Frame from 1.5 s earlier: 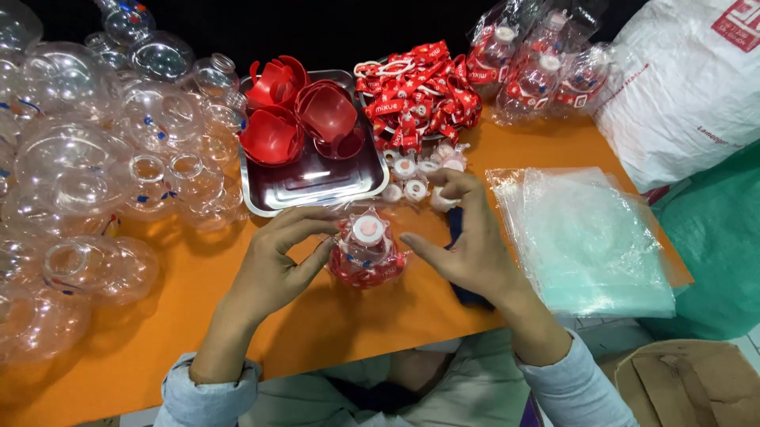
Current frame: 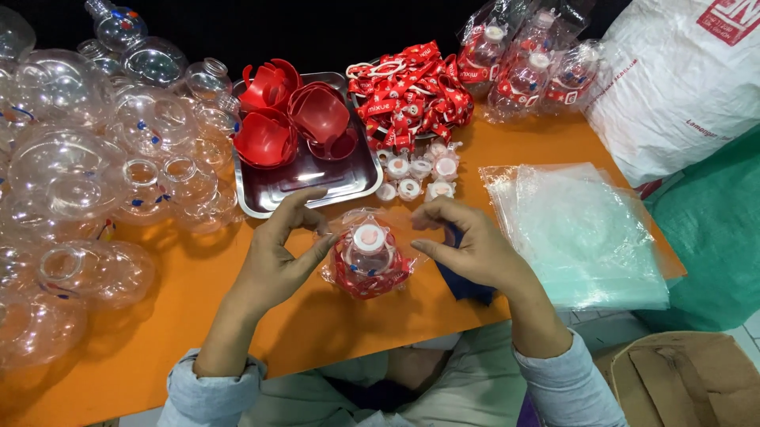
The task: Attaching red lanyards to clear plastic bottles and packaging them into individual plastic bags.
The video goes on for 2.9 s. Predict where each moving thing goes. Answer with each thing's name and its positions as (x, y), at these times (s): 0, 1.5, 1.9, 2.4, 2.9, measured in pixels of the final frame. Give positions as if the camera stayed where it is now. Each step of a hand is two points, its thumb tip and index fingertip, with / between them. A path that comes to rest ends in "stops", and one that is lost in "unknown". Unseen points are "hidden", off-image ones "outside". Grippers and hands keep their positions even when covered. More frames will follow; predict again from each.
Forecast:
clear bottle with red base and white cap in a plastic bag: (368, 259) (366, 258) (348, 235) (362, 222) (361, 220)
left hand: (331, 235)/(325, 191) (328, 225)/(332, 228) (302, 218)/(303, 223) (351, 233)/(358, 202) (352, 222)/(352, 219)
right hand: (412, 241)/(414, 219) (377, 232)/(392, 239) (362, 220)/(384, 234) (364, 199)/(385, 204) (363, 201)/(366, 197)

